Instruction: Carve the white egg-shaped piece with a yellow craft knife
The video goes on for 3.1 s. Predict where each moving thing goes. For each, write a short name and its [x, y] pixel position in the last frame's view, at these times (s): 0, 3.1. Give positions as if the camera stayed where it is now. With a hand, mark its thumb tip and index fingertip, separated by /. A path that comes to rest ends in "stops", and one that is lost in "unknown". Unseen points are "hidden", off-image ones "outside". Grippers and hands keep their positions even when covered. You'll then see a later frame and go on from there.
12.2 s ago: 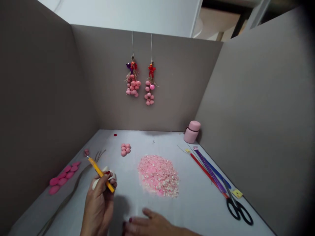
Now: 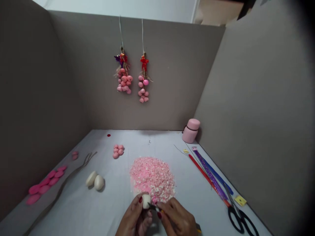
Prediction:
white egg-shaped piece: [146, 201] [152, 208]
left hand: [145, 202]/[146, 196] [148, 205]/[154, 209]
right hand: [163, 211]/[155, 205] [167, 216]/[159, 210]

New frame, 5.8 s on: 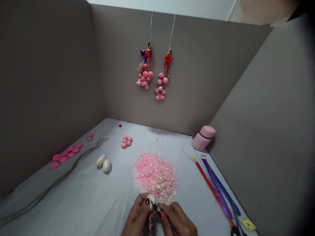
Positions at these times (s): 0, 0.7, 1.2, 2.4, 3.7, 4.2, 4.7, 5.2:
yellow craft knife: [159, 209] [172, 204] [160, 210] [177, 203] [173, 207] [161, 211] [170, 209] [164, 213]
left hand: [149, 198]/[155, 201] [152, 203]/[156, 199] [151, 200]/[155, 199] [153, 204]/[156, 199] [149, 198]/[152, 194] [151, 199]/[153, 198] [152, 202]/[155, 201] [149, 200]/[153, 202]
right hand: [164, 213]/[157, 205] [170, 203]/[164, 197] [163, 213]/[156, 204] [171, 200]/[165, 197] [169, 202]/[164, 198] [163, 212]/[156, 204] [166, 206]/[161, 200] [163, 212]/[156, 206]

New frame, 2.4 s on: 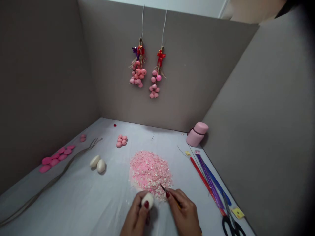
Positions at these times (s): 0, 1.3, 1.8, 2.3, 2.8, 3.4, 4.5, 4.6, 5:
yellow craft knife: [172, 199] [169, 202] [157, 208] [165, 205] [160, 209] stops
left hand: [149, 201]/[152, 196] [145, 196]/[148, 191] [146, 197]/[149, 196] [147, 199]/[151, 198] [145, 197]/[149, 199] stops
right hand: [166, 196]/[161, 193] [164, 198]/[160, 195] [159, 208]/[152, 201] [162, 202]/[157, 197] [159, 208]/[152, 202] [159, 210]/[152, 204] stops

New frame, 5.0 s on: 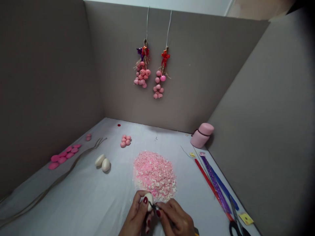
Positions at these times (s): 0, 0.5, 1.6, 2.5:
white egg-shaped piece: [149, 201] [155, 210] [148, 199] [148, 196]
yellow craft knife: [161, 210] [169, 207] [161, 209] [163, 208]
left hand: [147, 196]/[151, 198] [152, 200]/[155, 203] [148, 197]/[151, 196] [149, 197]/[151, 194]
right hand: [162, 211]/[155, 205] [165, 204]/[159, 199] [163, 209]/[156, 203] [163, 209]/[157, 201]

